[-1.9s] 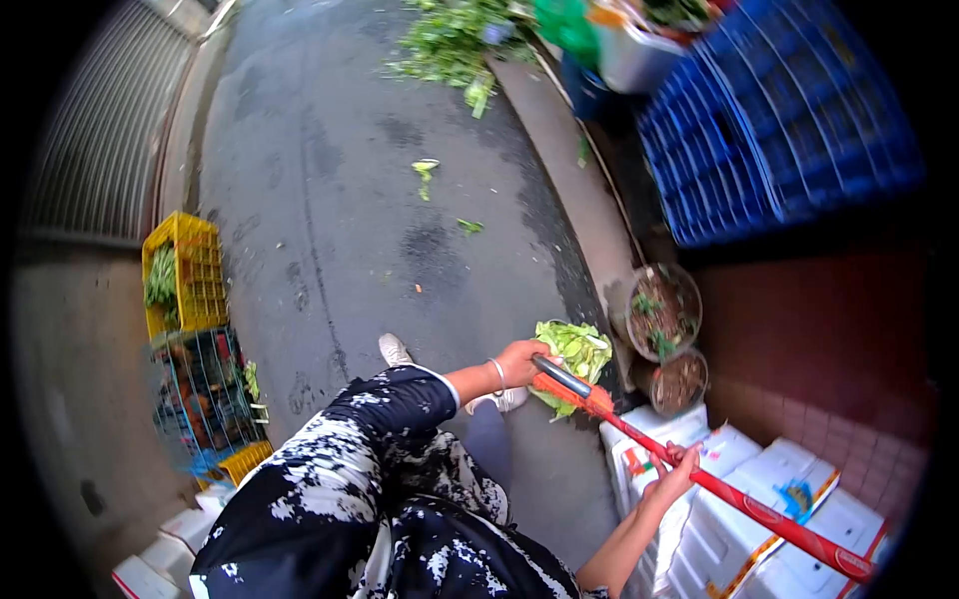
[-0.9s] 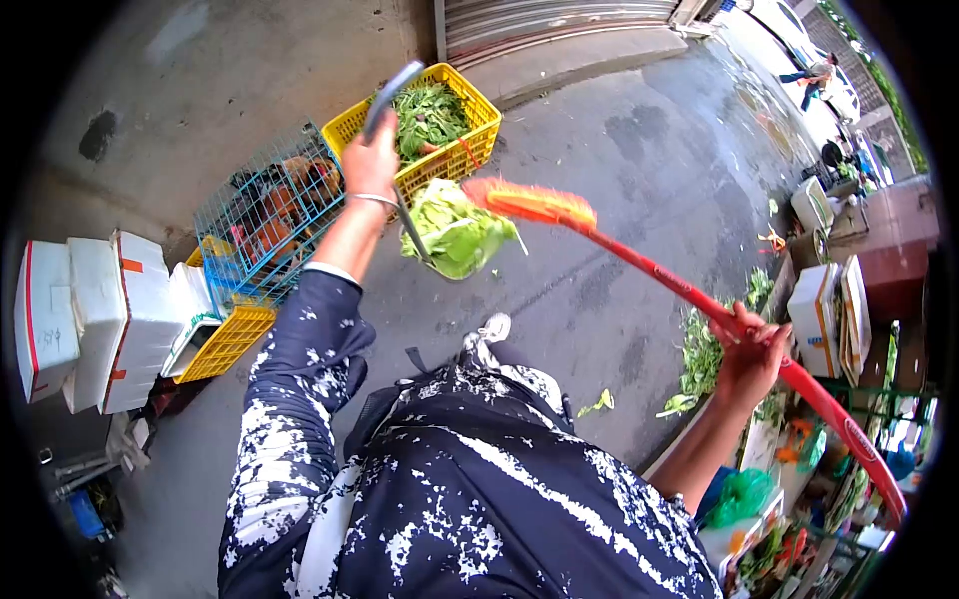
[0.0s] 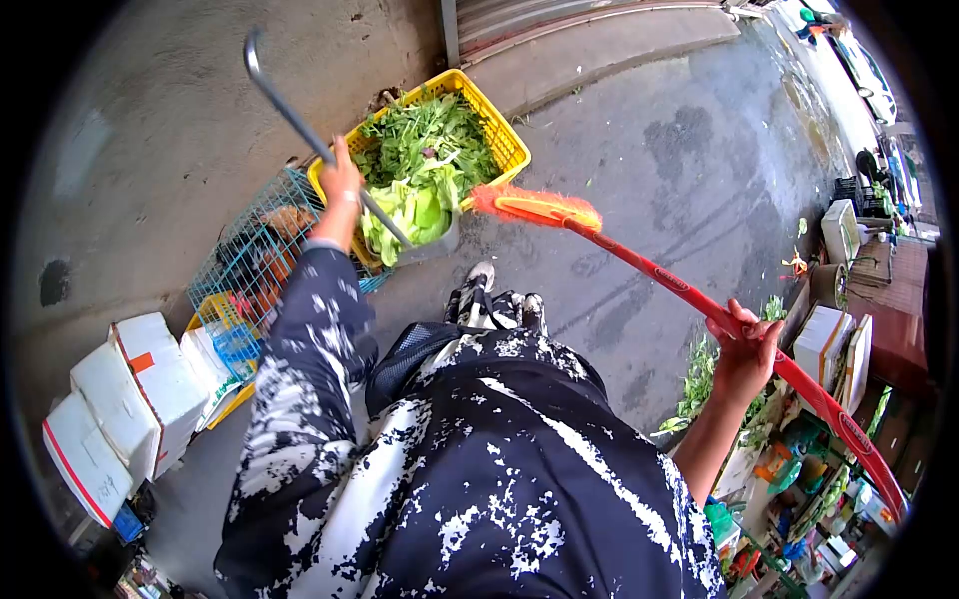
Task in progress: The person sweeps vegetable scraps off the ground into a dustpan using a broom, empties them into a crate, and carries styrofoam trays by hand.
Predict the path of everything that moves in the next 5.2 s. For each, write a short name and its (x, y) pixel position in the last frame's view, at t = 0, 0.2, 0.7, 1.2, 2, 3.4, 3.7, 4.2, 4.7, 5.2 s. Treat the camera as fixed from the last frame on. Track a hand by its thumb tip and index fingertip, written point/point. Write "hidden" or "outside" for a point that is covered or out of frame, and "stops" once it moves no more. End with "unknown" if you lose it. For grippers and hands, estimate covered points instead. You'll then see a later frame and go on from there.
red broom with orange bristles: (682, 288) (676, 274) (731, 362) (705, 503) (751, 509) (783, 444) (775, 450) (783, 444) (805, 445) (803, 439)
long-handled metal dustpan: (408, 232) (390, 211) (377, 211) (567, 201) (715, 317) (733, 326) stops
bunch of pale lettuce leaves: (408, 213) (385, 177) (461, 149) (629, 286) hidden hidden hidden hidden hidden hidden
white styrofoam lid with orange tape: hidden hidden hidden (741, 461) (741, 461) (741, 461) (741, 461) (768, 466) (803, 477) (808, 480)
small green-handled knife: hidden hidden hidden hidden (739, 444) (739, 444) (739, 444) (766, 453) (798, 463) (789, 509)
left hand: (341, 135)/(354, 164) (331, 64)/(336, 95) (427, 39)/(412, 55) (736, 212)/(717, 216) (784, 316)/(777, 313) (785, 447)/(780, 441) (780, 453)/(776, 448) (781, 446)/(779, 441) (799, 454)/(799, 452) (805, 449)/(804, 446)
right hand: (782, 326)/(756, 334) (777, 313)/(751, 322) (764, 387)/(747, 378) (716, 509)/(708, 503) (756, 523)/(752, 518) (739, 458)/(736, 455) (725, 453)/(721, 452) (752, 467)/(751, 462) (797, 475)/(789, 478) (779, 499)/(774, 501)

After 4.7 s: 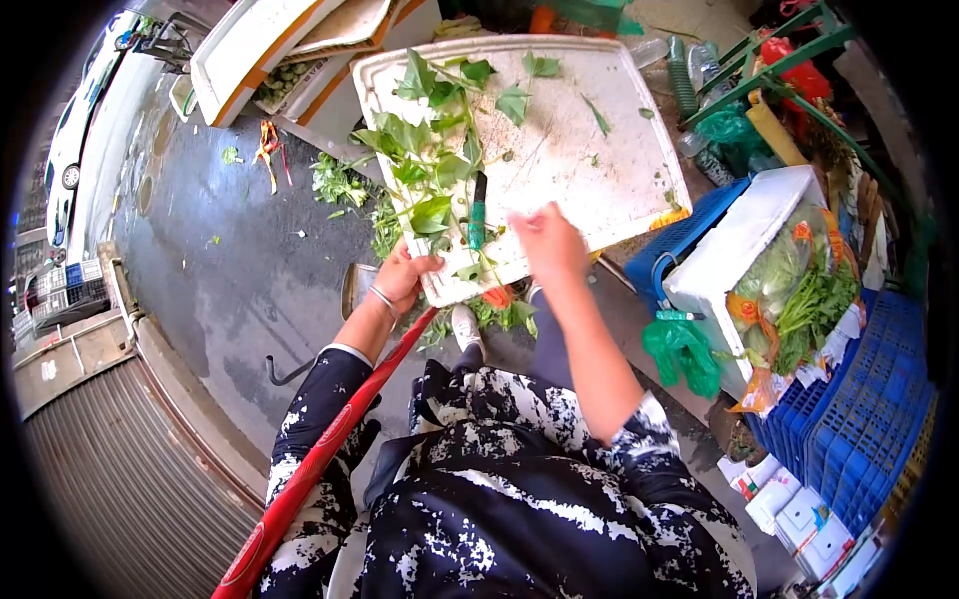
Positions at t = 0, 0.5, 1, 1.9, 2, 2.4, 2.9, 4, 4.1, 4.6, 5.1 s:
red broom with orange bristles: (382, 377) (379, 378) (359, 381) (387, 345) (387, 342) (396, 331) (394, 337) (276, 404) (270, 359) outside outside
white styrofoam lid with orange tape: (520, 157) (523, 153) (550, 121) (753, 179) (802, 228) (789, 282) (813, 286) stops
small green-handled knife: (478, 211) (651, 223) hidden hidden hidden (766, 293) (791, 273) (805, 324) (805, 324) (805, 324) hidden
left hand: (440, 266)/(441, 237) (410, 272)/(415, 241) (409, 283)/(421, 260) (388, 270)/(395, 267) (388, 278)/(395, 275) (390, 299)/(395, 295) (403, 299)/(407, 294) (133, 559)/(152, 536) unknown
right hand: (512, 218)/(538, 225) (621, 223)/(629, 228) (665, 190)/(667, 185) (765, 332)/(763, 326) (787, 370)/(783, 362) (786, 323)/(775, 301) (805, 291)/(800, 258) (284, 373)/(292, 369) (275, 334)/(285, 328) (446, 28)/(460, 35) outside

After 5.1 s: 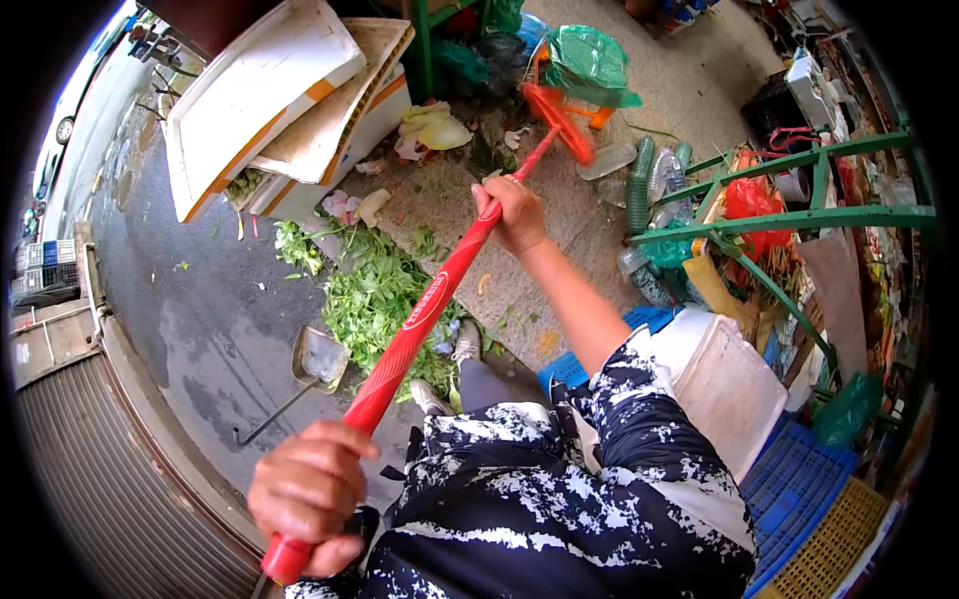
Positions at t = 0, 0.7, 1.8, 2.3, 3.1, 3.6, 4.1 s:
red broom with orange bristles: (482, 228) (414, 151) (443, 154) (517, 110) (429, 172) (483, 147) (459, 137)
orange stool with green plastic cover: (584, 75) (584, 75) (584, 75) (617, 28) (611, 55) stops
left hand: (366, 541)/(333, 524) (160, 253)/(169, 280) (169, 415)/(192, 449) (276, 211)/(263, 240) (124, 472)/(159, 496) (443, 245)/(434, 260) (308, 328)/(295, 362)
right hand: (481, 189)/(493, 200) (411, 160)/(417, 164) (422, 165)/(434, 169) (524, 106)/(534, 116) (404, 197)/(419, 194) (475, 140)/(484, 139) (446, 153)/(462, 152)

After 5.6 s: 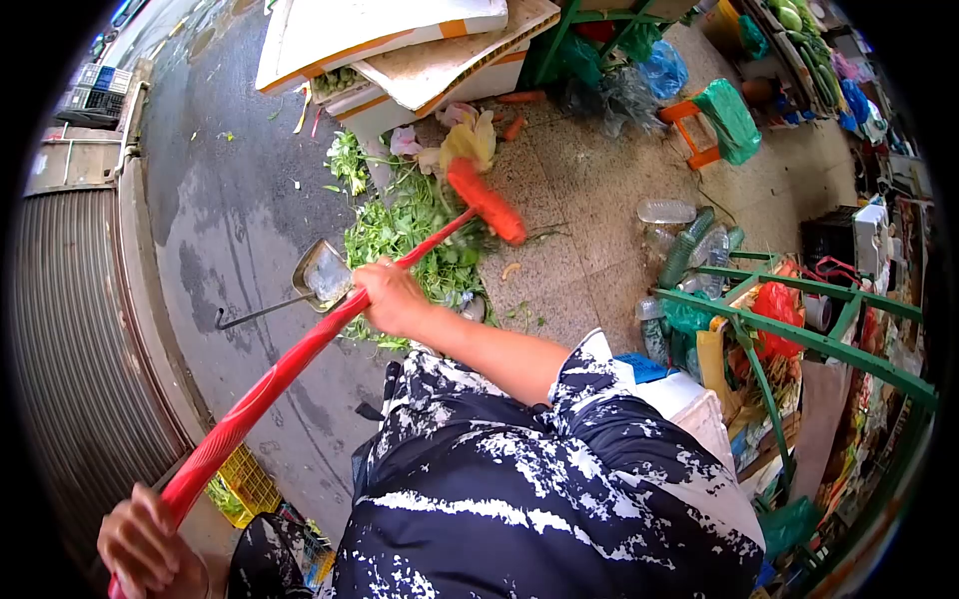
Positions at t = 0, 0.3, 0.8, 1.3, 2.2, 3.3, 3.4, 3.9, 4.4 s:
red broom with orange bristles: (367, 297) (386, 298) (448, 199) (344, 275) (429, 239) (347, 245) (339, 255) (327, 315) (371, 350)
crumpled yellow plastic bag: (468, 142) (457, 154) (457, 154) (408, 179) (410, 201) stops
right hand: (358, 297)/(369, 295) (389, 271)/(405, 270) (469, 177)/(479, 175) (367, 260)/(371, 257) (458, 219)/(458, 216) (383, 227)/(381, 224) (376, 239)/(374, 236) (360, 303)/(364, 299) (411, 332)/(415, 329)

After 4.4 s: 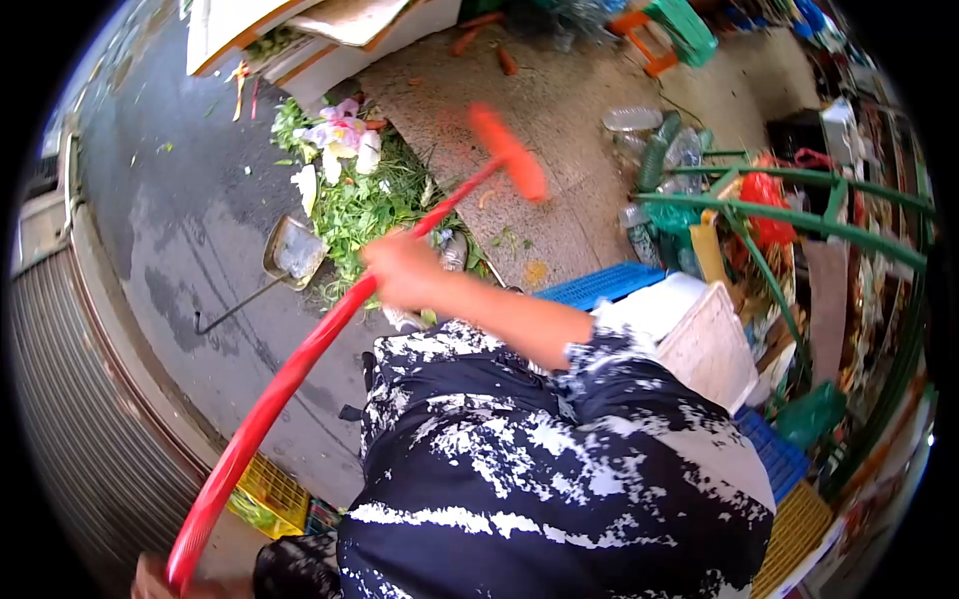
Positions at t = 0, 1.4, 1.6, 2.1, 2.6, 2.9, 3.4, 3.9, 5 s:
red broom with orange bristles: (375, 277) (360, 395) (370, 407) (393, 414) (387, 391) (364, 358) (370, 379) hidden (288, 274)
left hand: outside/(164, 592) (224, 507)/(225, 506) (215, 515)/(218, 515) (214, 528)/(223, 533) (192, 501)/(205, 515) (120, 467)/(136, 480) (142, 544)/(150, 546) unknown
right hand: (408, 261)/(412, 257) (386, 332)/(386, 326) (391, 345)/(393, 339) (402, 360)/(402, 355) (393, 337)/(392, 331) (370, 331)/(368, 324) (363, 328)/(365, 318) unknown

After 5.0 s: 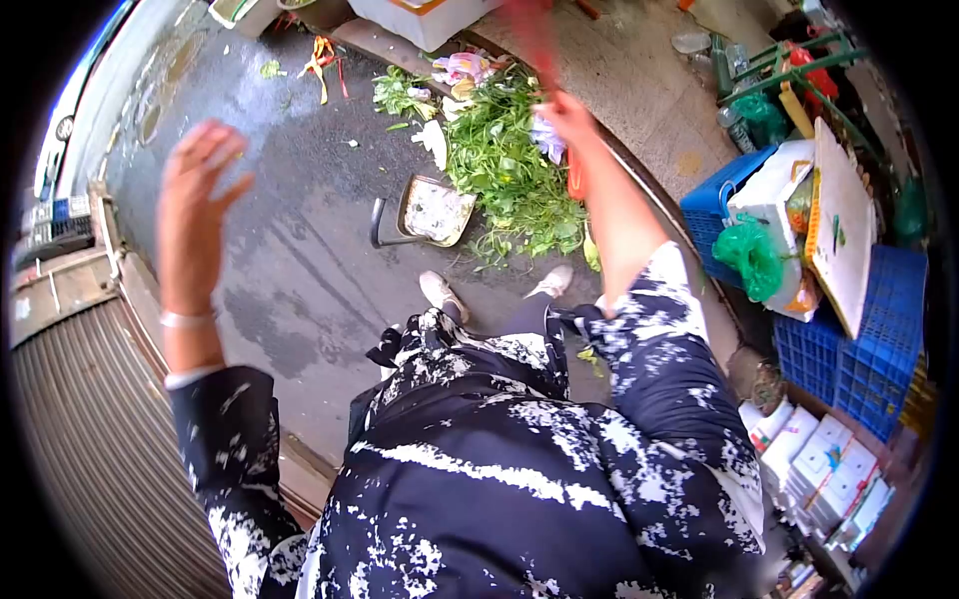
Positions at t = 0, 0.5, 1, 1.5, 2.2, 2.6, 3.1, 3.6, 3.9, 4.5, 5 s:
red broom with orange bristles: (554, 97) (623, 225) (638, 158) (555, 199) (647, 219) (572, 188) (423, 192) (448, 85) (446, 50) (441, 191) (496, 232)
long-handled metal dustpan: (435, 211) (432, 209) (445, 188) (442, 197) (425, 182) (415, 173) (408, 177) (405, 173) (403, 167) (404, 182) (408, 180)
pile of leafy green scraps: (509, 165) (509, 165) (509, 165) (505, 141) (507, 124) (478, 124) (450, 122) (438, 128) (438, 128) (446, 152) (452, 154)
crumpled pale lavender plastic bag: (547, 135) (547, 135) (547, 135) (532, 178) (435, 228) stops
crumpled pink and white wrapper: (463, 69) (463, 69) (463, 69) (463, 69) (463, 69) (463, 69) (463, 69) (463, 69) (465, 82) (475, 137) (494, 149)
left hand: (206, 165)/(231, 134) (380, 235)/(392, 238) (400, 224)/(397, 225) (420, 210)/(417, 210) (375, 166)/(374, 165) (377, 156)/(374, 155) (384, 171)/(378, 170) (369, 166)/(362, 169) (366, 169)/(362, 169) (376, 176)/(369, 173) (376, 179)/(370, 178)
right hand: (533, 114)/(538, 111) (640, 219)/(625, 217) (636, 166)/(629, 168) (554, 211)/(560, 211) (647, 218)/(649, 224) (559, 184)/(565, 190) (418, 208)/(423, 212) (440, 97)/(447, 97) (432, 54)/(436, 56) (432, 205)/(439, 204) (490, 263)/(493, 258)

